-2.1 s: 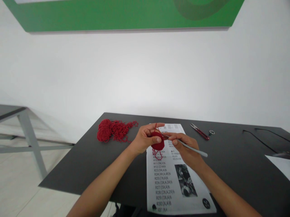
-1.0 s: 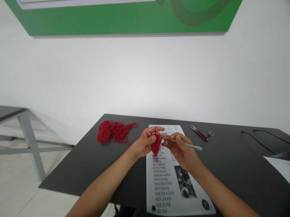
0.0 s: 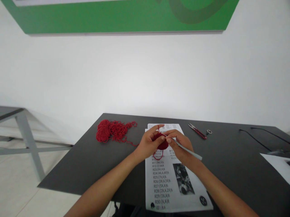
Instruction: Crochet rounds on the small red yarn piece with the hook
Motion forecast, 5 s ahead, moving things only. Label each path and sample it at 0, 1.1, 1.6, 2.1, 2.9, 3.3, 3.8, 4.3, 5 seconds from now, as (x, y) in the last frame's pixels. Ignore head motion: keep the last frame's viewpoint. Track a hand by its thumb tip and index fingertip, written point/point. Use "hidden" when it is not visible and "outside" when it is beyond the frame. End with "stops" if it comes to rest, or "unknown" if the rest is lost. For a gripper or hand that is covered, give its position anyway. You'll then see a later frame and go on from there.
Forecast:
small red crochet piece: (161, 142) (165, 142) (168, 143) (167, 144) (165, 143) (166, 144) (158, 138) (157, 132) (164, 140)
crochet hook with grey handle: (182, 147) (183, 141) (188, 133) (191, 129) (190, 140) (183, 158) (183, 146) (182, 147) (183, 140)
left hand: (167, 137)/(165, 126) (166, 138)/(165, 126) (168, 141)/(168, 127) (168, 141)/(167, 128) (168, 140)/(168, 131) (167, 138)/(167, 129) (162, 134)/(160, 123) (160, 133)/(161, 133) (166, 138)/(165, 126)
right hand: (167, 138)/(165, 140) (170, 137)/(172, 134) (176, 132)/(173, 133) (178, 130)/(175, 133) (171, 138)/(169, 140) (169, 143)/(164, 139) (166, 138)/(164, 138) (167, 137)/(164, 137) (168, 136)/(164, 134)

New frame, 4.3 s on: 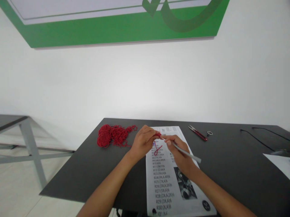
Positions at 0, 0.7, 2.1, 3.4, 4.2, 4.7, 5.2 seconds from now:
small red crochet piece: (157, 136) (164, 144) (156, 146) (161, 144) (161, 145) (160, 142) (162, 140)
crochet hook with grey handle: (182, 150) (182, 143) (186, 148) (187, 144) (189, 137) (186, 149) (161, 145)
left hand: (160, 136)/(161, 136) (166, 141)/(164, 129) (159, 143)/(163, 133) (167, 144)/(166, 135) (167, 145)/(166, 134) (167, 144)/(166, 134) (161, 138)/(162, 137)
right hand: (167, 141)/(163, 140) (168, 139)/(163, 138) (171, 144)/(166, 145) (173, 139)/(169, 138) (174, 135)/(172, 138) (168, 144)/(165, 143) (165, 145)/(164, 131)

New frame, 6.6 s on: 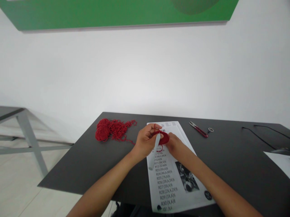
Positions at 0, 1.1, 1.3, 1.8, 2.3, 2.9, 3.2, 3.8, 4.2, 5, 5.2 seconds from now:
crochet hook with grey handle: (155, 149) (164, 162) (156, 155) (156, 127) (149, 127) stops
left hand: (164, 136)/(160, 130) (162, 138)/(164, 136) (166, 137)/(163, 135) (168, 133)/(165, 139) (167, 134)/(168, 137) (166, 132)/(164, 134) stops
right hand: (165, 142)/(161, 142) (172, 145)/(171, 145) (172, 143)/(170, 145) (170, 134)/(170, 136) (170, 135)/(167, 137) (170, 137)/(166, 140) stops

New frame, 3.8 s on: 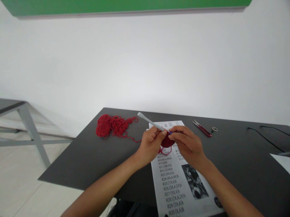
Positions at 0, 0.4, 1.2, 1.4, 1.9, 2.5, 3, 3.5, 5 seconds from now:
small red crochet piece: (168, 141) (167, 140) (168, 141) (168, 141) (167, 140) (168, 140) (165, 136) (165, 136) (161, 132)
crochet hook with grey handle: (152, 123) (152, 122) (153, 123) (152, 123) (157, 130) (158, 126) (171, 130) (191, 137) (192, 147)
left hand: (167, 131)/(167, 134) (166, 131)/(167, 135) (166, 132)/(167, 135) (166, 132)/(168, 135) (164, 133)/(167, 137) (164, 132)/(166, 136) (162, 134)/(166, 136) (167, 135)/(166, 127) (163, 129)/(165, 130)
right hand: (172, 137)/(168, 139) (173, 137)/(167, 138) (172, 136)/(168, 139) (172, 135)/(167, 138) (171, 135)/(167, 137) (173, 134)/(172, 135) (167, 135)/(163, 132) (175, 134)/(173, 134) (173, 139)/(170, 138)

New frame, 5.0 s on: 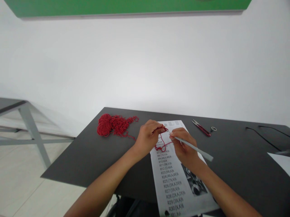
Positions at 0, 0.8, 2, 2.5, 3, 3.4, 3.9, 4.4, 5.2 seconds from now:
small red crochet piece: (161, 131) (162, 132) (161, 133) (162, 135) (165, 134) (165, 133) (168, 137) (167, 136) (155, 124)
crochet hook with grey handle: (191, 146) (189, 140) (186, 148) (188, 143) (182, 154) (189, 134) (191, 131) (196, 130) (184, 139)
left hand: (163, 128)/(166, 130) (162, 127)/(162, 130) (165, 126)/(162, 131) (166, 126)/(164, 130) (165, 136)/(166, 136) (165, 134)/(168, 134) (172, 135)/(166, 128) (171, 132)/(167, 133) (156, 120)/(156, 120)
right hand: (173, 138)/(170, 137) (168, 133)/(170, 136) (167, 140)/(164, 138) (170, 136)/(166, 135) (166, 136)/(166, 140) (174, 125)/(171, 138) (183, 121)/(178, 133) (186, 118)/(180, 130) (181, 139)/(169, 136)

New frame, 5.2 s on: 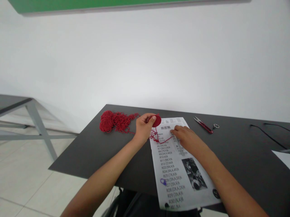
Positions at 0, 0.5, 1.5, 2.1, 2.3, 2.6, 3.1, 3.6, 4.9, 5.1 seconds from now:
small red crochet piece: (156, 121) (158, 121) (161, 125) (166, 135) stops
crochet hook with grey handle: (184, 135) (176, 140) (176, 140) (176, 140) (176, 140) (176, 140) hidden hidden hidden hidden
purple stitch marker: (164, 181) (164, 181) hidden (170, 125) (173, 126) (172, 126) (168, 126) (168, 127) (169, 125) (169, 125)
left hand: (156, 117)/(156, 117) (159, 117)/(157, 117) (160, 121)/(160, 121) (167, 126)/(164, 128) stops
right hand: (181, 136)/(170, 132) (162, 182)/(163, 172) (164, 159)/(162, 162) (171, 128)/(170, 127) (172, 128)/(172, 125) (173, 128)/(172, 128) (170, 129)/(167, 128) (171, 129)/(168, 130) (172, 132)/(167, 133) (172, 132)/(167, 132)

